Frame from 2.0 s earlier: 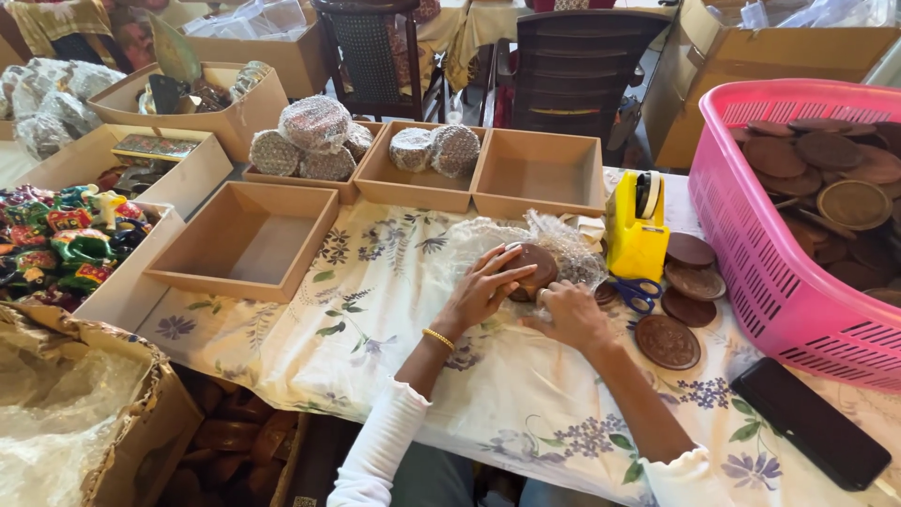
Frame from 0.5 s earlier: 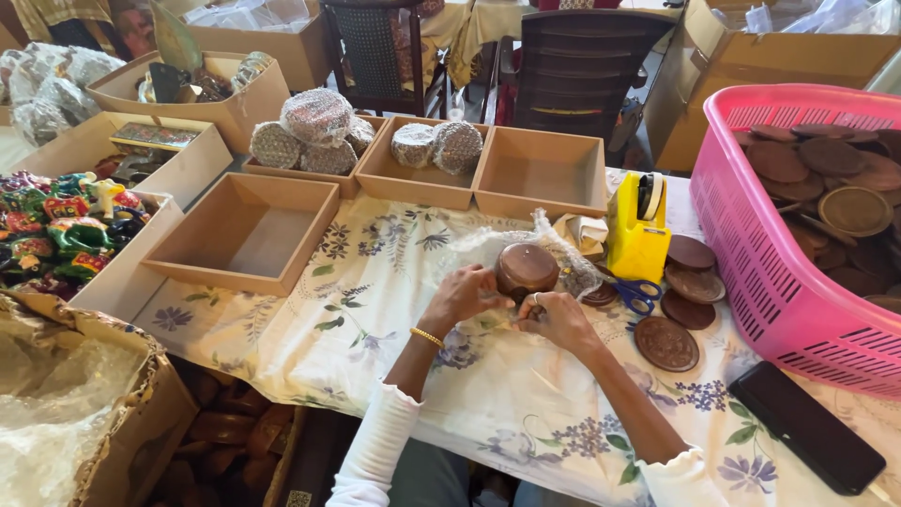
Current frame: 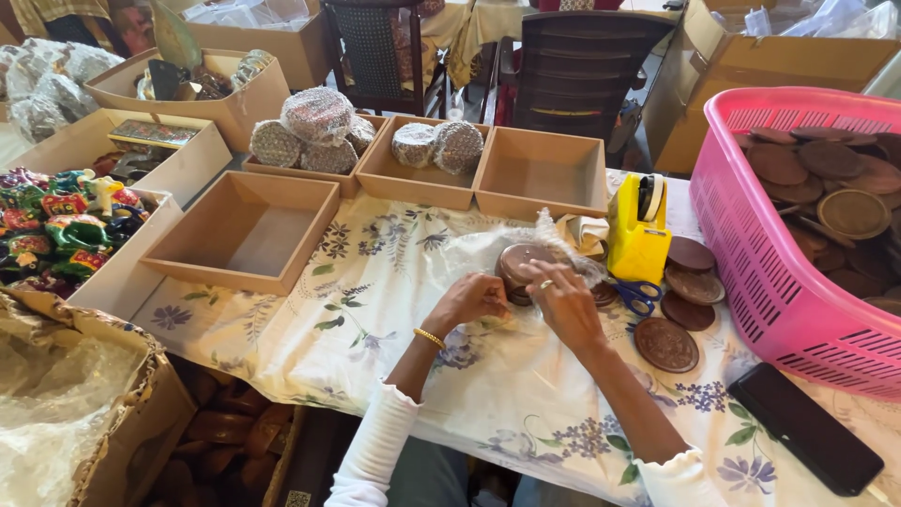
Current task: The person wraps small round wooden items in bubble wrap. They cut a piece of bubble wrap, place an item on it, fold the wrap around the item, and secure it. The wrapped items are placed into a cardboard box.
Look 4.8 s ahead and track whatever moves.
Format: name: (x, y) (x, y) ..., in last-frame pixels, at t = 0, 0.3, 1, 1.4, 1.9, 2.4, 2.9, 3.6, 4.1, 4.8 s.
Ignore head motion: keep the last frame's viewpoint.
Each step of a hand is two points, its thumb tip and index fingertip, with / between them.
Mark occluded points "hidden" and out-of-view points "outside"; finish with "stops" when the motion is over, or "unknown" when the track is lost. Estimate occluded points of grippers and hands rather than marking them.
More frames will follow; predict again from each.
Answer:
bubble wrap sheet: (512, 262) (525, 263) (529, 263) (526, 262) (526, 264) (529, 261) (524, 262) (522, 264) (537, 265) (545, 266)
left hand: (506, 314)/(501, 301) (505, 314)/(505, 306) (509, 314)/(519, 310) (512, 307)/(504, 303) (527, 331)/(528, 308) (521, 330)/(525, 319) (518, 318)/(511, 310) (515, 347)/(509, 332) (518, 280)/(526, 274) (529, 275)/(528, 264)
right hand: (526, 289)/(527, 269) (531, 307)/(522, 267) (537, 309)/(526, 270) (534, 310)/(523, 269) (535, 304)/(524, 269) (537, 308)/(523, 270) (536, 307)/(522, 269) (534, 308)/(520, 269) (536, 296)/(528, 274) (542, 333)/(564, 287)

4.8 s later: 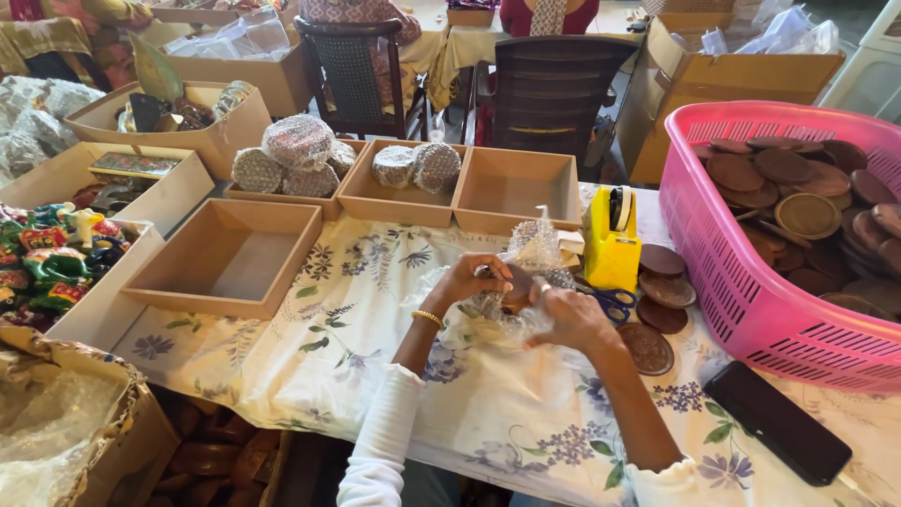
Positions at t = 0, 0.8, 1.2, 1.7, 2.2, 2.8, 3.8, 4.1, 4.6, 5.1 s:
stack of round wooden coasters: (515, 289) (501, 293) (504, 292) (509, 289) (507, 295) (498, 294) (495, 293) stops
bubble wrap sheet: (524, 279) (507, 282) (511, 277) (515, 278) (517, 278) (496, 279) (492, 278) (488, 275) stops
left hand: (509, 287)/(508, 277) (505, 291)/(512, 268) (501, 276)/(505, 268) (510, 276)/(508, 240) (507, 276)/(519, 262) (486, 262)/(490, 253) (474, 267)/(464, 242) (473, 268)/(459, 237) (464, 258)/(461, 252) (454, 247)/(446, 249)
right hand: (523, 345)/(543, 298) (518, 282)/(527, 274) (509, 295)/(510, 281) (550, 265)/(567, 256) (554, 268)/(561, 269) (500, 298)/(512, 267) (495, 309)/(506, 276) (494, 311)/(502, 285) (496, 289)/(504, 288) (487, 304)/(503, 288)

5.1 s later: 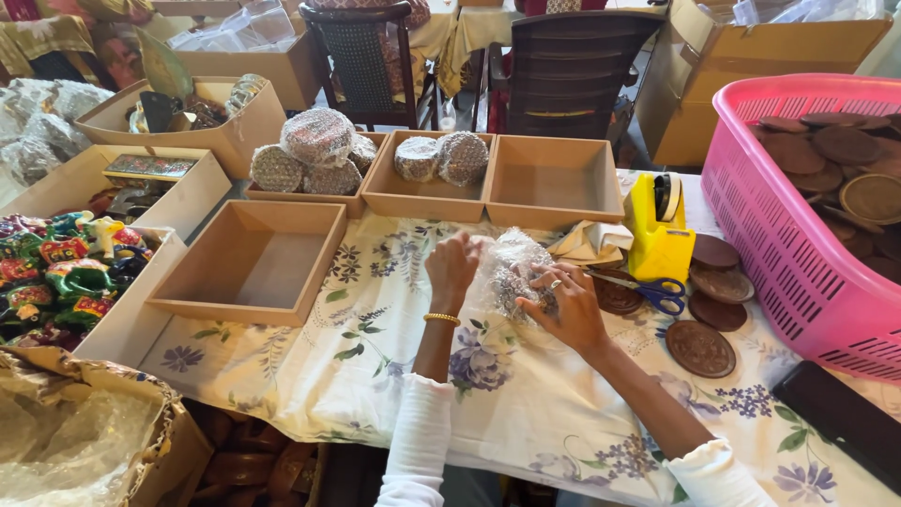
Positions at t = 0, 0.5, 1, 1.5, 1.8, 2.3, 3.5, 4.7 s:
left hand: (478, 240)/(470, 243) (421, 223)/(418, 222) (469, 286)/(466, 299) (484, 276)/(482, 284) (521, 283)/(513, 284) (496, 278)/(511, 280) (508, 282)/(500, 280) (524, 304)/(537, 292)
right hand: (519, 301)/(536, 284) (519, 302)/(535, 284) (516, 306)/(532, 286) (514, 308)/(528, 287) (520, 306)/(530, 285) (537, 298)/(548, 281) (525, 311)/(523, 296) (525, 237)/(526, 245)

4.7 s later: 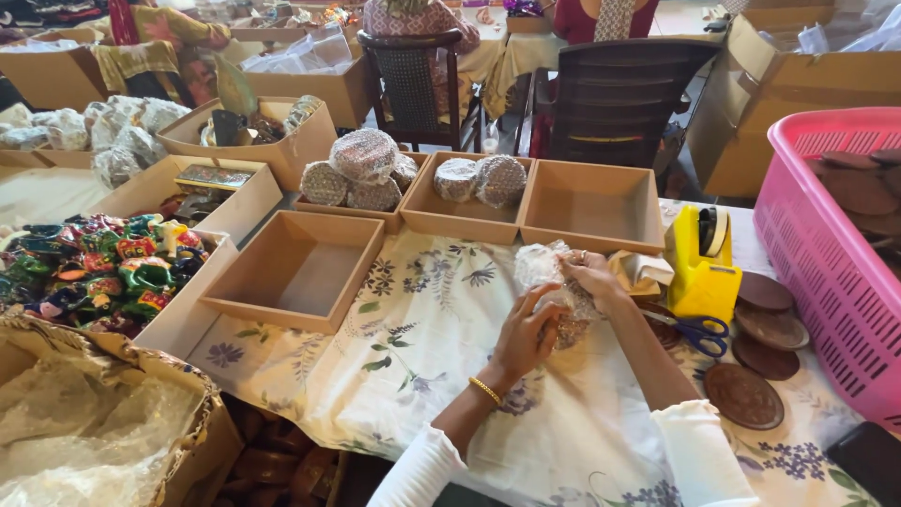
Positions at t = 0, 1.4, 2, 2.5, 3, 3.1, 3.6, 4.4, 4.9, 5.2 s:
bubble wrap sheet: (555, 289) (553, 309) (571, 304) (577, 306) (579, 309) (579, 311) (583, 320) (562, 303) stops
left hand: (550, 321)/(564, 310) (551, 255)/(500, 244) (557, 266)/(558, 274) (563, 286)/(568, 279) (574, 309)/(573, 271) (581, 316)/(577, 275) (577, 338)/(585, 301) (576, 328)/(575, 297) (578, 323)/(582, 299) (576, 326)/(584, 301)
right hand: (556, 257)/(557, 265) (558, 316)/(562, 296) (564, 318)/(570, 303) (569, 320)/(577, 305) (589, 313)/(601, 296) (588, 318)/(600, 294) (574, 355)/(597, 296) (581, 338)/(596, 288) (672, 281)/(691, 264) (732, 256)/(733, 280)

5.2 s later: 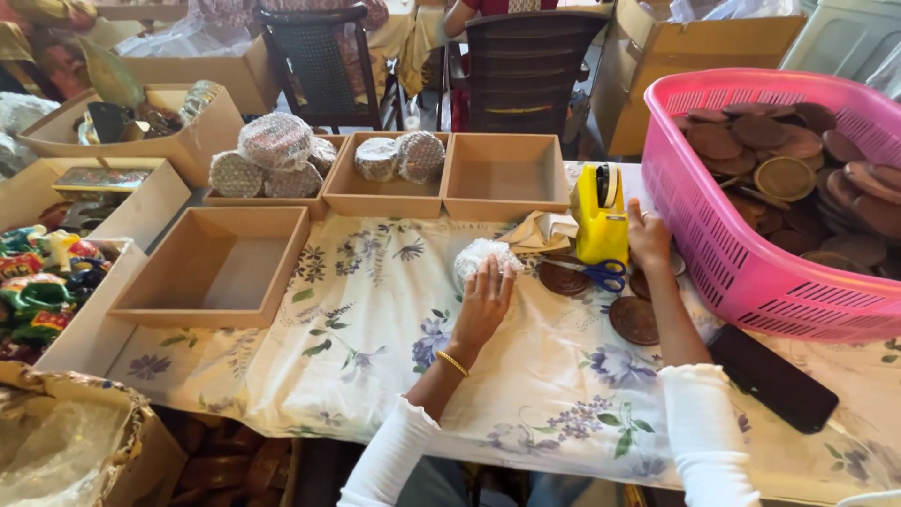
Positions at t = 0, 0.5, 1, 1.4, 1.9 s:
right hand: (630, 204)/(634, 226) (614, 201)/(619, 202) (618, 206)/(626, 210) (622, 225)/(631, 236) (600, 217)/(601, 215)

